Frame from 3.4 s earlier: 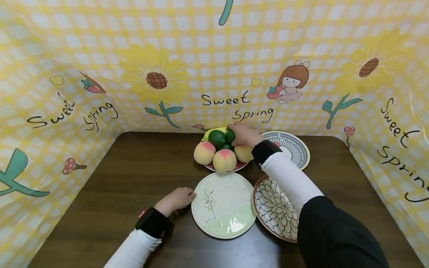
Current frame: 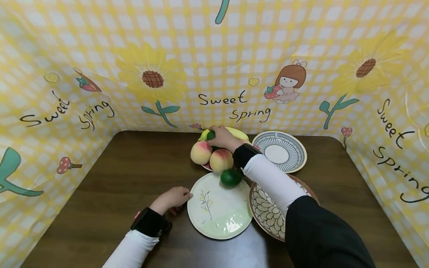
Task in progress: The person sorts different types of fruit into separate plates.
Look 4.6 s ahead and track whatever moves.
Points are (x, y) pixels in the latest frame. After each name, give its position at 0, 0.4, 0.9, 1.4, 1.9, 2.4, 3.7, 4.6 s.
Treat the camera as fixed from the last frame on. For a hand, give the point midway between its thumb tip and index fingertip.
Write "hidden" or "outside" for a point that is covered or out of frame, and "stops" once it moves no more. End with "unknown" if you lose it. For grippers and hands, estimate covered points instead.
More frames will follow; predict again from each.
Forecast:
green lime: (211, 136) (212, 136) (213, 133) (213, 144) (225, 197) (228, 202) (232, 222) (232, 222)
right hand: (202, 135) (203, 135) (203, 133) (203, 144) (215, 201) (219, 205) (211, 147) (213, 140)

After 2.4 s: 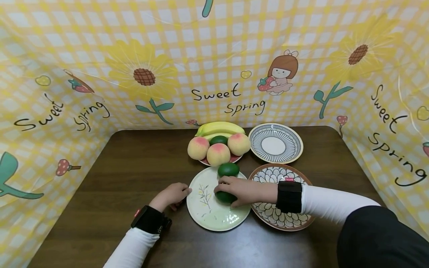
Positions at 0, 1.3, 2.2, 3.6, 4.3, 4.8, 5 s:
green lime: (226, 196) (230, 215) stops
green lime: (219, 141) (212, 141) (214, 135) (213, 192) (208, 185) stops
right hand: (217, 199) (207, 143) (208, 136) (207, 194) (236, 176) (296, 173) (299, 178)

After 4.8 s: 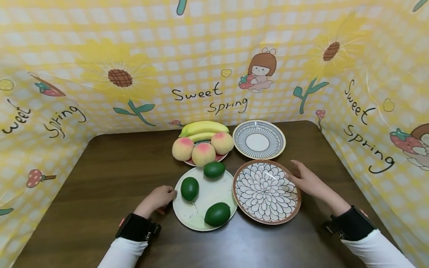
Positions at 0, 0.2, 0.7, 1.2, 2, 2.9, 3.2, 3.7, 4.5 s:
yellow-pink peach: (183, 149) (183, 149) (183, 149) (183, 148) (184, 144) (266, 167) (268, 174) (269, 176) (266, 174)
left hand: (169, 195) (168, 196) (163, 176) (181, 143) (184, 141) (265, 167) (266, 174) (268, 176) (205, 150)
right hand: (279, 168) (283, 173) (284, 178) (284, 178) (285, 176) (286, 176) (285, 176) stops

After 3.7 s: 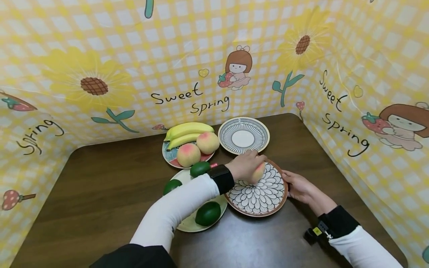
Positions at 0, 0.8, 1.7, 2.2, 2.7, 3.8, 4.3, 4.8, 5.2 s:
yellow-pink peach: (188, 155) (190, 155) (191, 144) (252, 173) (279, 195) (264, 191) stops
yellow-pink peach: (208, 143) (208, 143) (208, 143) (208, 143) (208, 143) (208, 143) (207, 145) (209, 144) (219, 130)
left hand: (255, 171) (190, 151) (187, 143) (245, 171) (273, 195) (220, 111) (206, 134) (208, 139) (216, 131)

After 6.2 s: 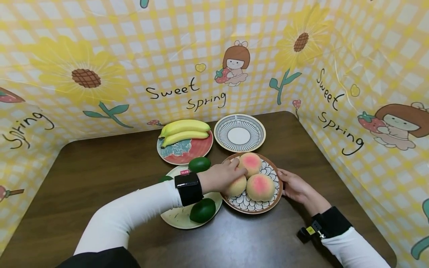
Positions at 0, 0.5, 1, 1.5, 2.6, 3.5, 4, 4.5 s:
yellow banana: (184, 125) (184, 125) (184, 125) (193, 125) (252, 126) (254, 135) stops
yellow banana: hidden hidden hidden hidden (179, 125) (179, 125) (187, 125) (194, 128)
left hand: (231, 183) (233, 182) (191, 113) (186, 124) (246, 128) (226, 113) (181, 133) (188, 133)
right hand: (267, 168) (266, 165) (256, 137) (252, 137) stops

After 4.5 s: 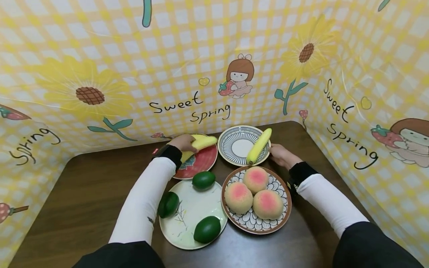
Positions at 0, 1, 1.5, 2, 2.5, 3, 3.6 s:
yellow banana: (197, 140) (247, 140) (248, 143) stops
yellow banana: (192, 149) (192, 149) (192, 149) (192, 149) (192, 149) (187, 143) (195, 138)
left hand: (191, 145) (239, 142) (241, 146) (240, 137) (182, 122) (179, 140) (186, 143)

